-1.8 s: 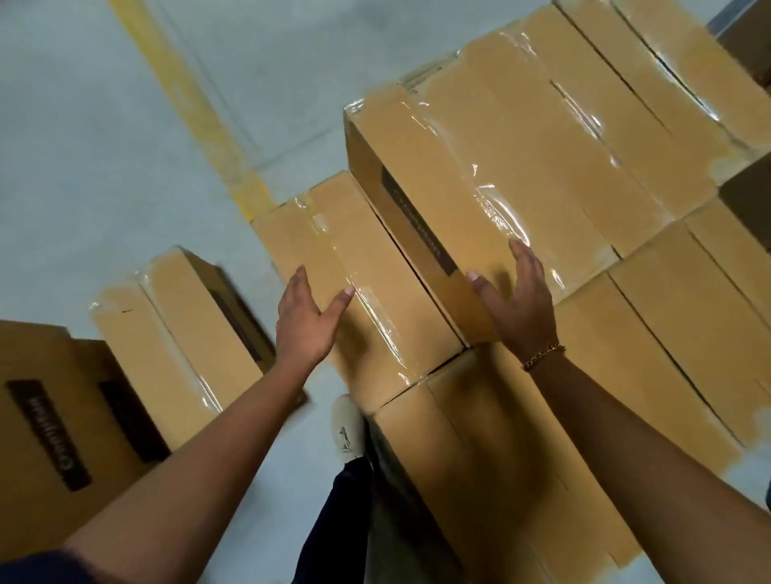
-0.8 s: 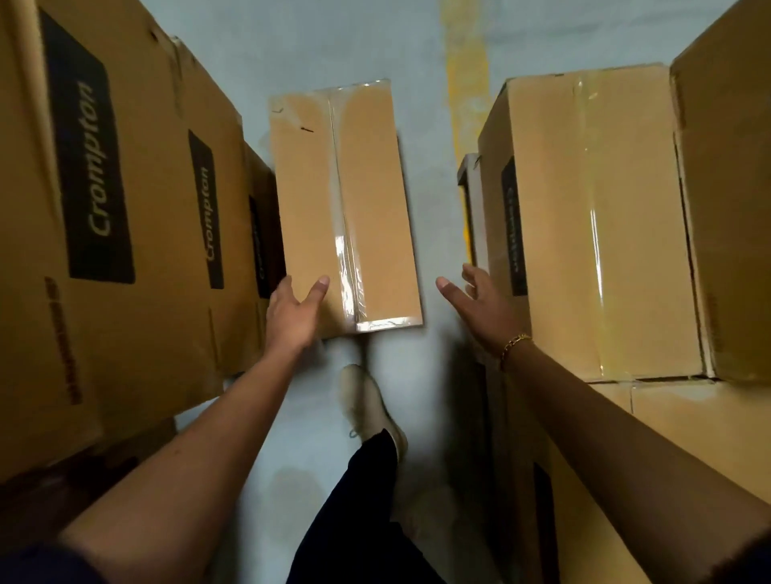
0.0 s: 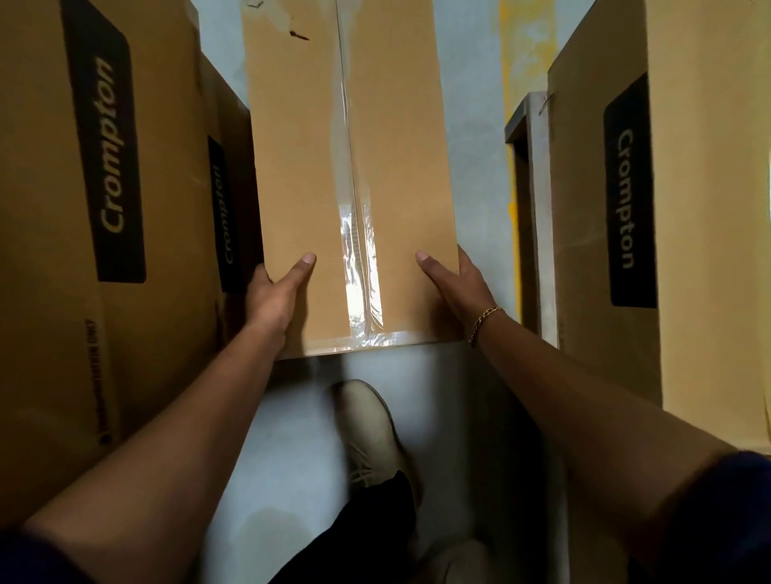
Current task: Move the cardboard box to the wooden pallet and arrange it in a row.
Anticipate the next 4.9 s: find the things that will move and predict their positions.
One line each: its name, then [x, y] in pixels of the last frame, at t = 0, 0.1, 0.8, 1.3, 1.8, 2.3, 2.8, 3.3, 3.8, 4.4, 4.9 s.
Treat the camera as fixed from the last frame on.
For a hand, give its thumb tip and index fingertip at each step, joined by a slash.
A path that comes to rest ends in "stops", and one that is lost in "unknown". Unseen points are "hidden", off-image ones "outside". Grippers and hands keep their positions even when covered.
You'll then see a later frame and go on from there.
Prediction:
taped cardboard box with black mark: [353, 169] [358, 166] outside outside outside outside outside outside outside outside outside
left hand: [310, 257]/[282, 261] [311, 262]/[287, 260] [344, 281]/[262, 239] unknown
right hand: [418, 250]/[432, 245] [424, 249]/[440, 243] outside unknown

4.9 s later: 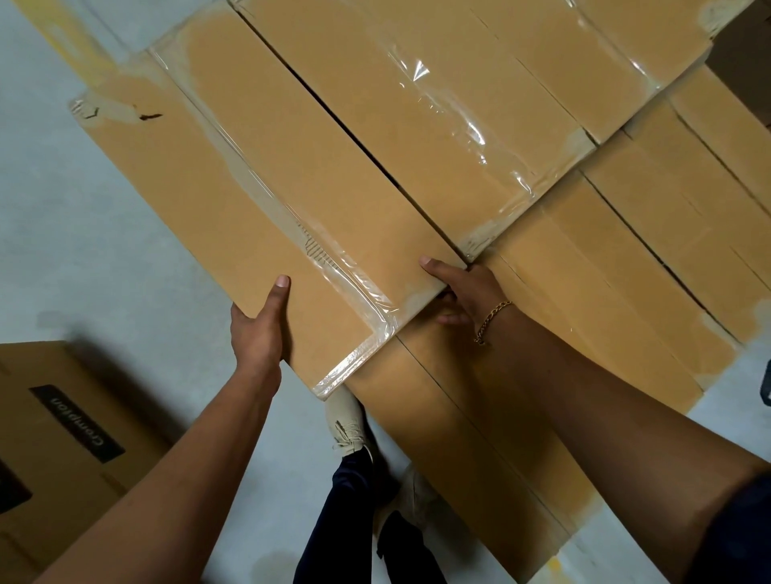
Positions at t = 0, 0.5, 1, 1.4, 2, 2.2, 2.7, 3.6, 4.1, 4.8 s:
left hand: [282, 277]/[258, 285] [283, 275]/[256, 282] [282, 277]/[254, 288] [264, 281]/[214, 297] outside unknown
right hand: [418, 256]/[440, 269] [421, 254]/[445, 264] [418, 259]/[449, 264] [436, 261]/[502, 252] [224, 514]/[326, 360] outside/[54, 521] unknown

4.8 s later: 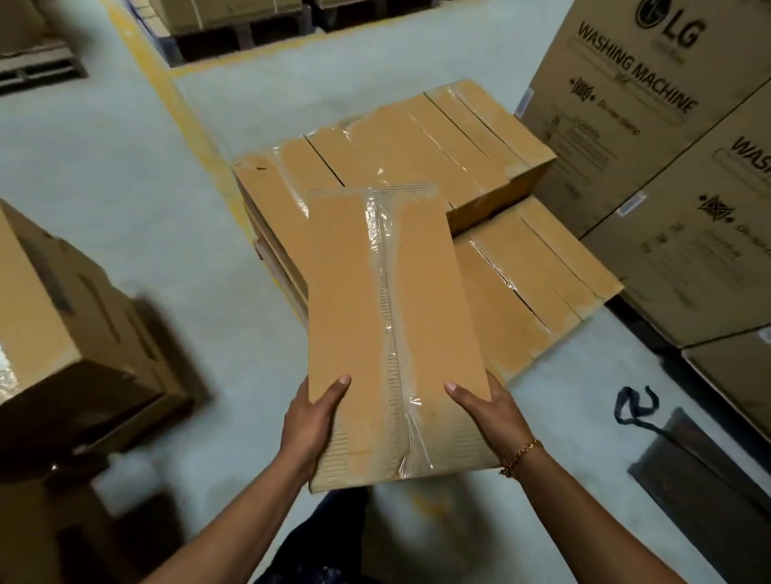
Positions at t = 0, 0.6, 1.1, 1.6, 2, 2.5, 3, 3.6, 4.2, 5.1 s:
taped cardboard box with scuffed ends: [392, 331] [440, 337] [443, 375] [430, 389] [422, 382] [408, 366] [404, 353] [402, 345] stops
left hand: [347, 376]/[337, 372] [421, 377]/[401, 379] [448, 429]/[427, 433] [440, 436]/[414, 444] [424, 415]/[401, 424] [406, 398]/[387, 404] [398, 382]/[380, 388] [393, 372]/[375, 377] stops
right hand: [445, 385]/[459, 373] [501, 363]/[502, 360] [512, 395]/[503, 381] [487, 412]/[488, 395] [471, 383]/[470, 373] [455, 361]/[455, 353] [448, 346]/[451, 340] [445, 334]/[446, 331] stops

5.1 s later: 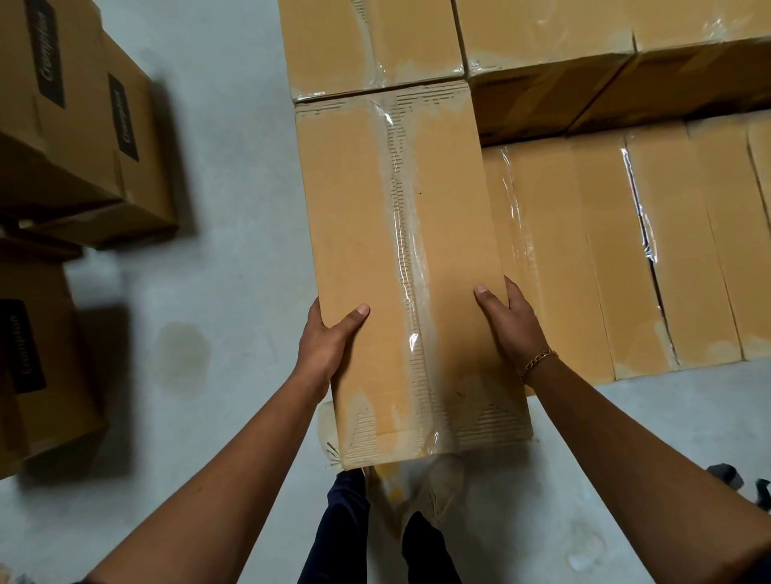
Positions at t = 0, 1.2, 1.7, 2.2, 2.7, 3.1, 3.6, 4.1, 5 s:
left hand: [364, 303]/[336, 293] [275, 353]/[242, 328] outside unknown
right hand: [481, 283]/[497, 272] [488, 317]/[512, 282] [170, 497]/[272, 344] outside outside outside outside outside unknown

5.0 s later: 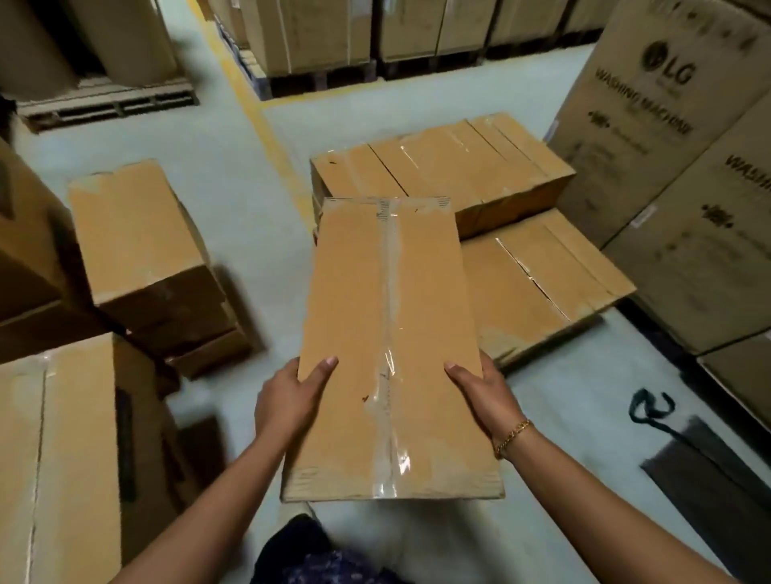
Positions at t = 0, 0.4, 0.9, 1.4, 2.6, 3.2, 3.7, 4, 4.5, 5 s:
taped Crompton cardboard box: [388, 343] [494, 315] [554, 270] [584, 262] [530, 310] [524, 298] [518, 286] [518, 284] [517, 280] [515, 274]
left hand: [331, 350]/[318, 364] [451, 304]/[433, 317] [525, 253]/[497, 268] [578, 280]/[558, 286] [529, 345]/[505, 362] [540, 355]/[525, 381] [530, 345]/[523, 364] [535, 352]/[533, 364] [529, 343]/[526, 351] [521, 335]/[517, 342]
right hand: [448, 364]/[461, 346] [555, 325]/[554, 320] [607, 275]/[606, 273] [631, 259]/[623, 257] [571, 318]/[566, 312] [563, 311]/[558, 303] [553, 301]/[548, 294] [559, 307]/[555, 304] [552, 300]/[549, 300] [547, 291]/[543, 293]

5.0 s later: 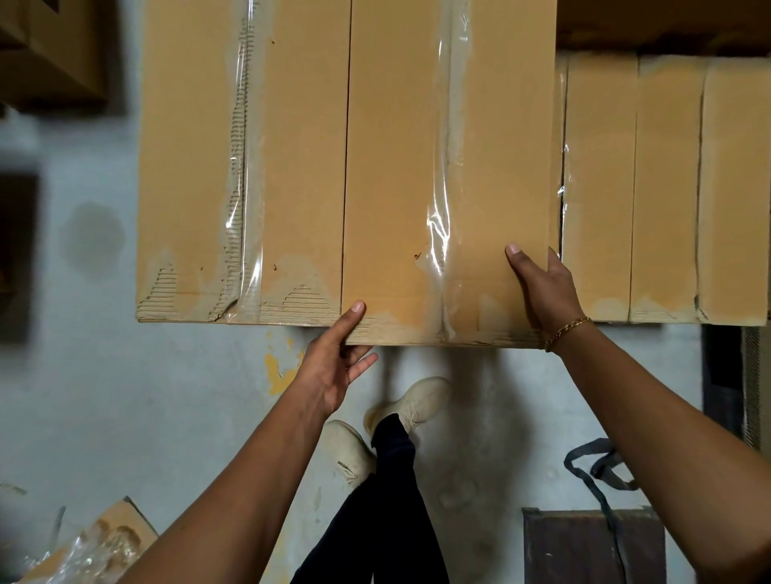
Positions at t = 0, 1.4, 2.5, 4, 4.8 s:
taped Crompton cardboard box: [448, 163] [447, 159] [446, 139] [446, 139] hidden
left hand: [364, 307]/[367, 311] [363, 281]/[364, 287] [323, 317]/[288, 322] unknown
right hand: [510, 243]/[518, 241] [511, 220]/[528, 221] [528, 241]/[571, 215] unknown

